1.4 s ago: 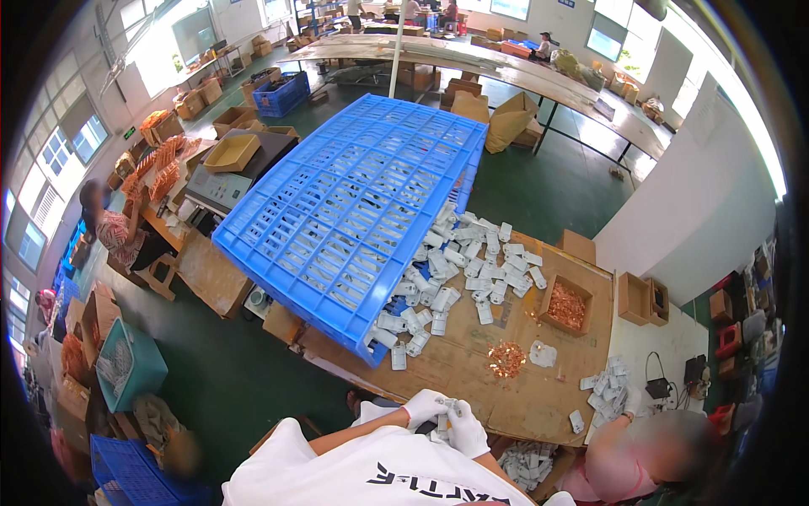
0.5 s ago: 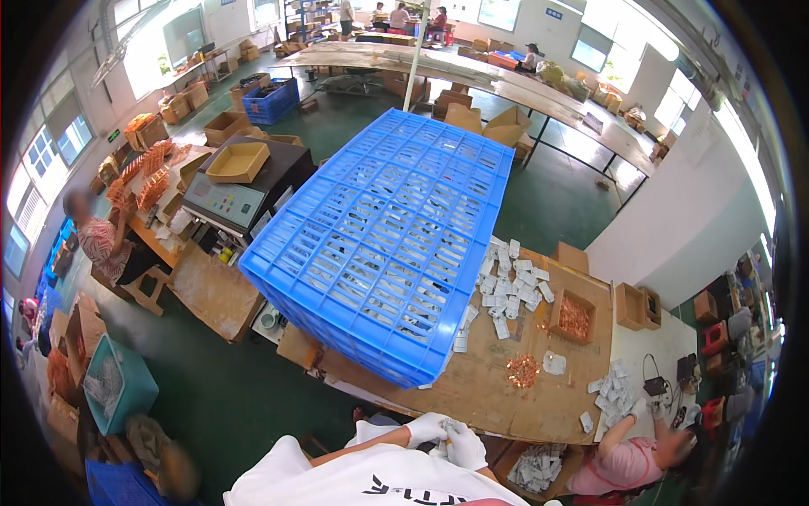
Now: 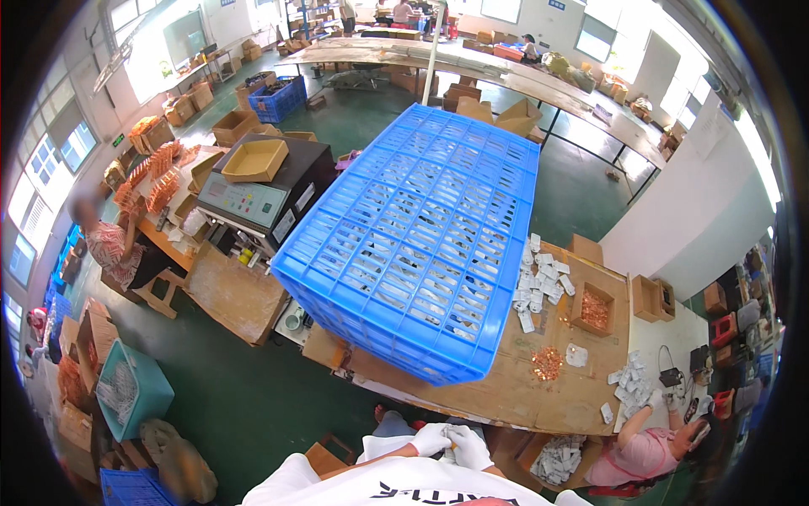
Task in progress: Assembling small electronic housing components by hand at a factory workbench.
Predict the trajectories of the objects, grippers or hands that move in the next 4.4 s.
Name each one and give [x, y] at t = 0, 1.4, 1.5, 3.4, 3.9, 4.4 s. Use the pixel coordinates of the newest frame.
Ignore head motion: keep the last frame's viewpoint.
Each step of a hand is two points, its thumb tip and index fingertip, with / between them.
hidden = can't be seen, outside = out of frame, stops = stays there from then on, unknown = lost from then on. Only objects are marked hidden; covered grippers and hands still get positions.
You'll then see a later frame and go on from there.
white plastic housing: [449, 434] [528, 374] [523, 366] [471, 391] [489, 387] [485, 391]
left hand: [450, 442]/[456, 434] [524, 370]/[530, 372] [522, 369]/[526, 372] [473, 403]/[470, 396] [494, 388]/[492, 388] [487, 396]/[494, 382]
right hand: [454, 444]/[445, 435] [520, 379]/[519, 372] [522, 375]/[520, 370] [531, 352]/[527, 347] [525, 347]/[526, 348] [502, 377]/[504, 372]

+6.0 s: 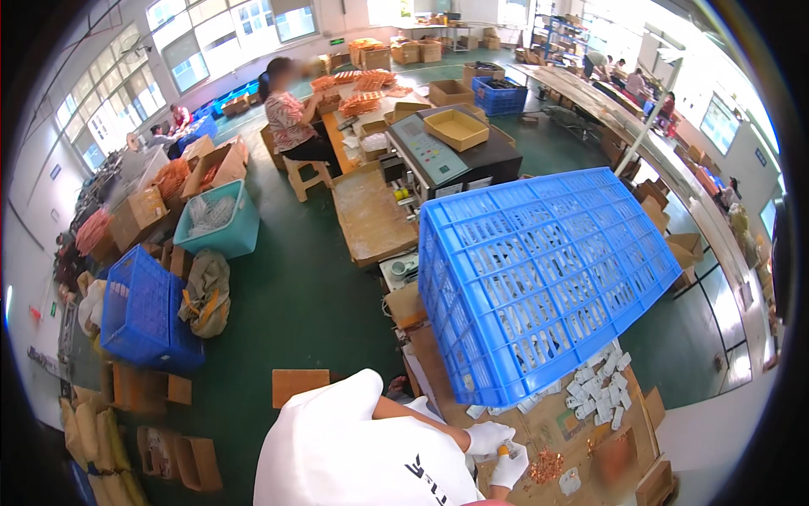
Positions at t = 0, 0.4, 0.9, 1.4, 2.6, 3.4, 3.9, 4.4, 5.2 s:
orange-handled hand tool: [503, 449] [495, 451] hidden hidden [475, 473] [490, 477] hidden hidden outside
white plastic housing: hidden hidden hidden hidden [491, 453] [512, 471] [529, 495] outside outside
white plastic housing: [480, 405] [480, 405] [480, 405] [480, 405] [480, 405] [480, 405] [480, 405] [504, 401] [519, 416]
left hand: [498, 448]/[502, 440] [490, 449]/[497, 440] [491, 452]/[500, 442] [479, 456]/[481, 450] [484, 461]/[489, 452] [503, 472]/[505, 471] [520, 468]/[518, 471] [475, 395]/[485, 391] [493, 418]/[493, 403]
right hand: [503, 447]/[506, 445] [493, 444]/[497, 441] [493, 451]/[500, 439] [472, 451]/[482, 437] [473, 477]/[484, 467] [492, 478]/[499, 473] [528, 498]/[527, 496] outside outside/[510, 505]

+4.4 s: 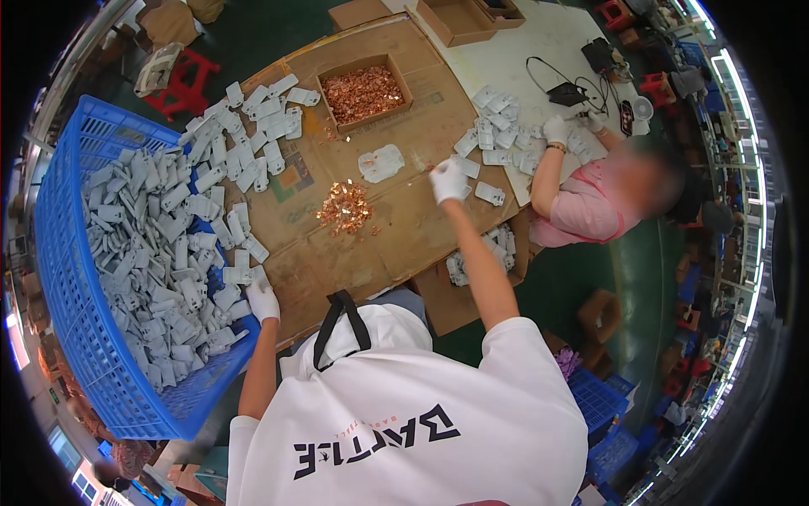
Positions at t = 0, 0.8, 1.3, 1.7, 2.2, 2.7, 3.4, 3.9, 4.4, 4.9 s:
orange-handled hand tool: hidden [413, 230] hidden hidden hidden [331, 257] [302, 293] [301, 316] [317, 326] [312, 340]
white plastic housing: [444, 170] [455, 180] [455, 180] [460, 168] [475, 165] stops
white plastic housing: [259, 277] [269, 266] [283, 271] [282, 294] [279, 324] [290, 275] [265, 346] [264, 365] [281, 372] [284, 372]
left hand: [268, 290]/[264, 278] [288, 271]/[273, 273] [282, 263]/[272, 263] [285, 296]/[284, 295] [287, 329]/[270, 302] [303, 269]/[289, 246] [290, 313]/[280, 293] [301, 334]/[288, 317] [311, 345]/[300, 325] [311, 347]/[301, 322]
right hand: [434, 169]/[437, 170] [413, 231]/[412, 227] [414, 225]/[416, 222] [452, 173]/[452, 171] [474, 190]/[475, 187] [337, 256]/[332, 247] [300, 293]/[298, 282] [305, 318]/[298, 310] [315, 332]/[309, 322] [312, 341]/[307, 337]

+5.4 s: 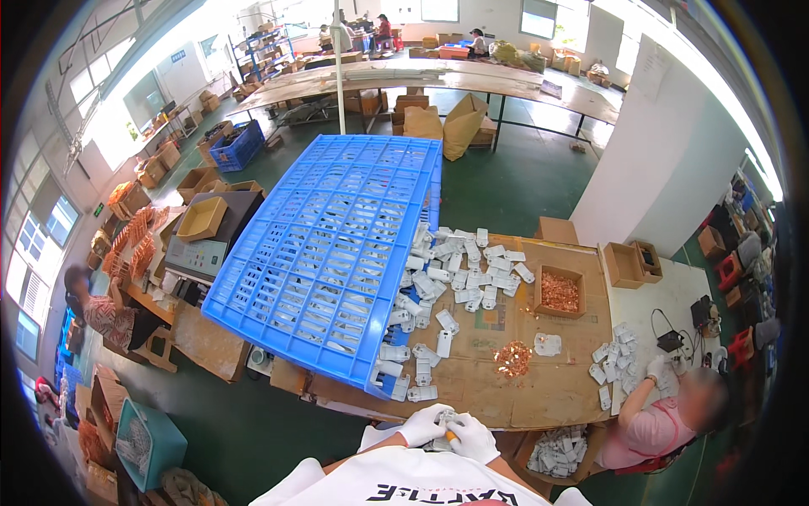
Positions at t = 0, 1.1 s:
orange-handled hand tool: [450, 435] [430, 440]
white plastic housing: [446, 420] [429, 425]
right hand: [448, 438]/[446, 429] [428, 441]/[430, 436]

